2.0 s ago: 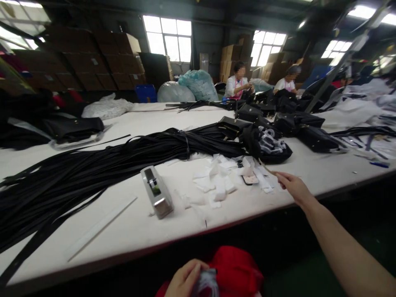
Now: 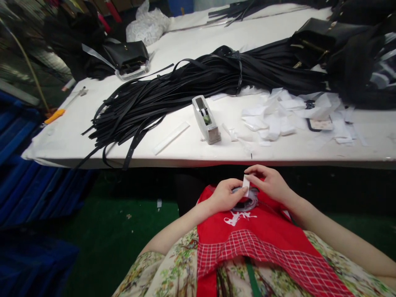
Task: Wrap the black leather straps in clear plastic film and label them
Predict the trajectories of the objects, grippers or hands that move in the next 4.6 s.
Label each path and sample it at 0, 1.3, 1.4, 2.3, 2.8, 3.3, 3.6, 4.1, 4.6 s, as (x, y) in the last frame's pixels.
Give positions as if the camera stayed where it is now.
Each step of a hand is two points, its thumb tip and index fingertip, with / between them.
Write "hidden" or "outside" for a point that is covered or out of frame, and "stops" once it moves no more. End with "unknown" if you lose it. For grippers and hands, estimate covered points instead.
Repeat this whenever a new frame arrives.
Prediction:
coiled strap wrapped in plastic film: (245, 199) (244, 199) (245, 199) (246, 196) (232, 185) (221, 176) (213, 179) (214, 179) (212, 166)
small white paper label: (246, 186) (243, 185) (244, 185) (248, 195) (236, 180) (220, 173) (213, 177) (214, 176) (213, 169)
piece of clear adhesive tape: hidden hidden hidden hidden hidden hidden hidden (212, 126) (216, 144)
left hand: (247, 189)/(248, 191) (245, 185)/(244, 193) (246, 184)/(244, 192) (256, 205)/(247, 197) (241, 186)/(241, 178) (223, 174)/(222, 167) (216, 178)/(214, 169) (217, 178)/(215, 170) (217, 172)/(213, 162)
right hand: (246, 176)/(244, 175) (245, 178)/(243, 181) (245, 179)/(242, 182) (246, 188)/(245, 191) (246, 187)/(235, 178) (236, 146)/(229, 139) (214, 121)/(213, 127) (211, 127)/(215, 128) (216, 148)/(221, 151)

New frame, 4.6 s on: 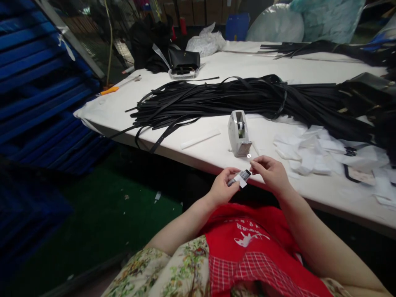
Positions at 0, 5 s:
left hand: (245, 185)/(241, 175) (264, 182)/(267, 184)
right hand: (250, 162)/(251, 166) (296, 183)/(290, 187)

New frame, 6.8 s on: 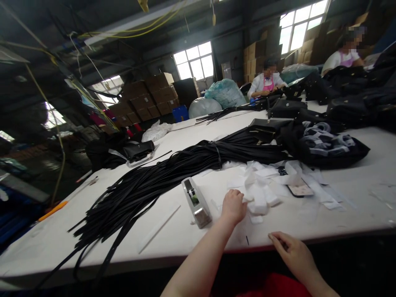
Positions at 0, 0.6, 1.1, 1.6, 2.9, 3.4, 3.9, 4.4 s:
long translucent plastic sleeve: (249, 198) (252, 199) (238, 213) (217, 251) outside outside outside (183, 294)
left hand: (246, 203)/(244, 199) (249, 197)/(247, 198) (230, 208)/(233, 216) (189, 273)/(184, 286) outside outside (177, 265)/(178, 272) (188, 272)/(188, 271)
right hand: (271, 237)/(270, 241) (272, 238)/(270, 241) (260, 231)/(248, 217) (255, 190)/(251, 188) outside outside outside (188, 283)/(192, 295)

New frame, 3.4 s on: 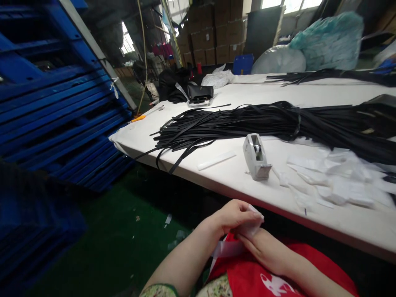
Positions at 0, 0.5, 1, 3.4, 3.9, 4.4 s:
long translucent plastic sleeve: (232, 246) (246, 213) (250, 208) (247, 208) (244, 209) (241, 209)
left hand: (264, 218)/(261, 221) (255, 188)/(253, 194) (260, 198)/(257, 198) (249, 177)/(245, 185) (228, 152)/(219, 150) (244, 164)/(240, 169)
right hand: (240, 235)/(232, 240) (236, 236)/(233, 236) (257, 204)/(251, 212) (272, 201)/(264, 204) unknown

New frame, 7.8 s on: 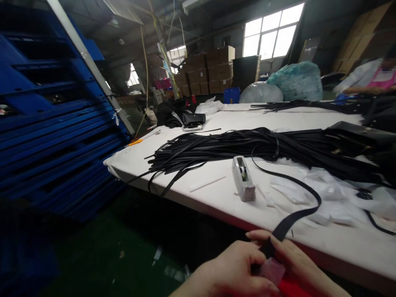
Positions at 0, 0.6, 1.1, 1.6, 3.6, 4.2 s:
long translucent plastic sleeve: (272, 271) (245, 246) (234, 243) (240, 238) (248, 234) (262, 198)
black leather strap: (306, 210) (322, 210) (311, 212) (301, 211) (265, 224) (287, 177)
left hand: (276, 296)/(268, 285) (251, 262)/(242, 258) (238, 256)/(234, 251) (244, 248)/(243, 248) (245, 229)/(249, 246) (258, 187)/(256, 204)
right hand: (277, 229)/(263, 231) (281, 210)/(272, 216) (299, 204)/(290, 208) (275, 211)/(270, 220) unknown

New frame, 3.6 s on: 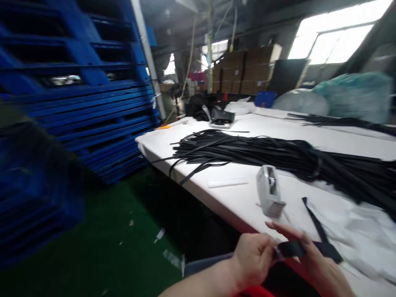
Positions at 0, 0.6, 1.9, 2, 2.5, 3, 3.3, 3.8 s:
long translucent plastic sleeve: (277, 252) (313, 220) outside outside outside (363, 212) (298, 246) (251, 216)
black leather strap: (303, 248) (361, 206) hidden hidden outside outside (295, 246) (250, 224)
left hand: (276, 245)/(276, 264) (311, 206)/(300, 224) outside outside outside outside/(387, 184) (355, 201)/(331, 215) (240, 189)/(245, 194)

